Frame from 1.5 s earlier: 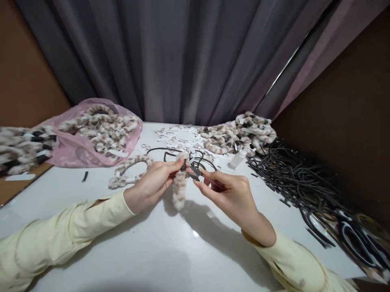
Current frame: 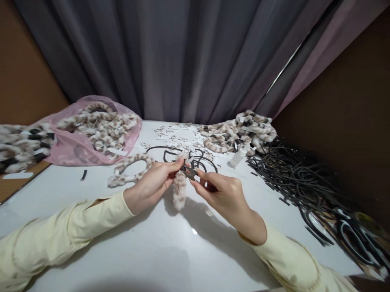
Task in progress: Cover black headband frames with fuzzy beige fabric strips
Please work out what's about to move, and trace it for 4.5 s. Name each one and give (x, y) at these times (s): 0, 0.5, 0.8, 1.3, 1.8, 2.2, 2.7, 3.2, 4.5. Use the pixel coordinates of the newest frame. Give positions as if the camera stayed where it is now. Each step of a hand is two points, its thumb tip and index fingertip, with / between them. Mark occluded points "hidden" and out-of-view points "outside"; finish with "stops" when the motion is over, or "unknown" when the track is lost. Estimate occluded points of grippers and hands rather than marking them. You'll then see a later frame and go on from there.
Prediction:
fuzzy beige spotted ring with black binding: (179, 187) (179, 187) (179, 187) (183, 187) (185, 186) (188, 183) (183, 183) (184, 189) (168, 182)
thread snips with pink handles: (195, 176) (188, 173) (192, 173) (193, 173) (194, 173) (196, 171) (201, 170) (198, 176) (304, 220)
left hand: (189, 158)/(190, 165) (181, 158)/(187, 161) (182, 157)/(186, 159) (183, 159)/(186, 160) (182, 160)/(185, 161) (186, 157)/(187, 161) (186, 157)/(188, 162) (183, 161)/(186, 160) (189, 150)/(193, 168)
right hand: (194, 180)/(201, 189) (188, 177)/(189, 182) (190, 177)/(199, 188) (192, 177)/(202, 187) (193, 176)/(203, 187) (194, 174)/(203, 185) (199, 174)/(205, 181) (196, 181)/(206, 190) (283, 218)/(285, 210)

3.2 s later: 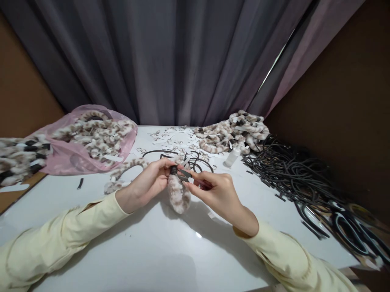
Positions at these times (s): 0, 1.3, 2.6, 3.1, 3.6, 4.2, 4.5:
fuzzy beige spotted ring with black binding: (177, 191) (161, 184) hidden hidden hidden hidden hidden
thread snips with pink handles: (189, 178) (290, 214) (284, 214) (270, 211) (241, 171) (244, 175) (244, 175)
left hand: (176, 163)/(178, 162) (181, 153)/(185, 170) (79, 250)/(99, 217) unknown
right hand: (189, 182)/(199, 191) (274, 213)/(275, 206) (284, 220)/(277, 218) (267, 204)/(262, 208) (239, 172)/(243, 174) (171, 181)/(173, 180) (127, 186)/(129, 188)

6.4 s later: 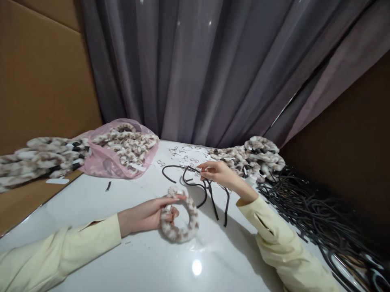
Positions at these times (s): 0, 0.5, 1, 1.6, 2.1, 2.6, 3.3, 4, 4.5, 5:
fuzzy beige spotted ring: (180, 217) (176, 214) (177, 218) (176, 219) (181, 217) (181, 217) (180, 227) (184, 245) (186, 237) (186, 234)
thin black strip: (207, 183) (215, 222) (198, 195) (183, 213) (213, 180) (226, 184) (228, 189) (194, 214) (194, 207) (197, 203)
left hand: (179, 199)/(187, 198) (178, 209)/(184, 204) (177, 210)/(175, 210) (177, 209)/(180, 213) (175, 213)/(185, 207) (179, 204)/(181, 212) (179, 218)/(186, 215) (197, 228)/(194, 231) (194, 211)/(194, 222) (197, 211)/(196, 224)
right hand: (202, 172)/(197, 169) (196, 206)/(183, 208) (211, 187)/(199, 189) (186, 215)/(177, 209) (213, 173)/(210, 164) (219, 166)/(212, 161) (224, 167)/(222, 167) (196, 215)/(194, 217) (194, 209)/(193, 209) (197, 208)/(193, 212)

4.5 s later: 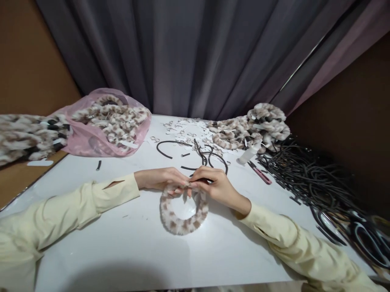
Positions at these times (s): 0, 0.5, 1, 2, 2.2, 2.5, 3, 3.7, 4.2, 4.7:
fuzzy beige spotted ring: (183, 208) (184, 206) (184, 201) (189, 206) (189, 208) (188, 205) (188, 195) (186, 187) (188, 183) (196, 206)
thin black strip: (191, 181) (194, 177) (196, 172) (195, 183) (197, 177) (198, 170) (190, 177) (195, 177) (191, 177) (208, 191)
left hand: (191, 185)/(191, 195) (194, 185)/(194, 196) (196, 182)/(194, 179) (188, 189)/(196, 182) (188, 192)/(196, 191) (190, 185)/(186, 189) (189, 175)/(186, 173) (191, 170)/(186, 168) (177, 173)/(184, 171) (180, 191)/(199, 190)
right hand: (192, 183)/(190, 183) (194, 181)/(191, 186) (203, 178)/(194, 179) (202, 179)/(192, 177) (200, 177)/(190, 180) (206, 170)/(192, 163) (205, 189)/(190, 176) (189, 179)/(185, 181) (196, 184)/(194, 188) (201, 176)/(198, 182)

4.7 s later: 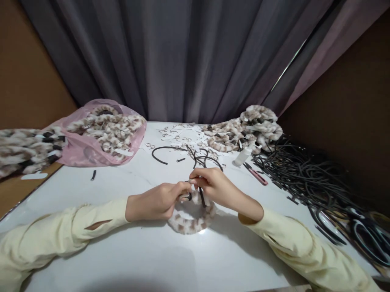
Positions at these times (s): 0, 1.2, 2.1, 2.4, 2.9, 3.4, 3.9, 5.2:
fuzzy beige spotted ring: (190, 212) (188, 207) (185, 194) (177, 189) (178, 180) (179, 179) (181, 178) (176, 183)
thin black strip: (202, 195) (190, 174) (184, 168) (179, 170) (180, 176) (183, 196) (187, 173) (186, 178)
left hand: (174, 197)/(192, 195) (182, 186)/(180, 191) (184, 177)/(179, 181) (178, 168)/(173, 173) (178, 168)/(173, 170) (166, 175)/(187, 169) (178, 173)/(193, 169) (178, 171)/(184, 164)
right hand: (194, 181)/(191, 187) (189, 190)/(194, 185) (191, 181)/(189, 180) (191, 188)/(177, 176) (180, 184)/(175, 181) (188, 190)/(192, 203) (194, 177)/(191, 183) (194, 187)/(196, 199)

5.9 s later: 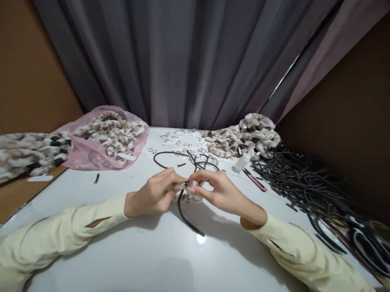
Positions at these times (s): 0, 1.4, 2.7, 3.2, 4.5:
fuzzy beige spotted ring: (187, 192) (182, 186) (178, 193) (177, 193) (180, 194)
thin black strip: (183, 215) (196, 202) (192, 223) (187, 219) (203, 167)
left hand: (176, 186)/(189, 183) (184, 186)/(184, 182) (188, 178)/(183, 188) (187, 182)/(183, 187) (190, 186)/(189, 191)
right hand: (188, 188)/(188, 187) (195, 185)/(189, 185) (188, 187)/(183, 179) (193, 187)/(188, 181) (216, 161)/(212, 163)

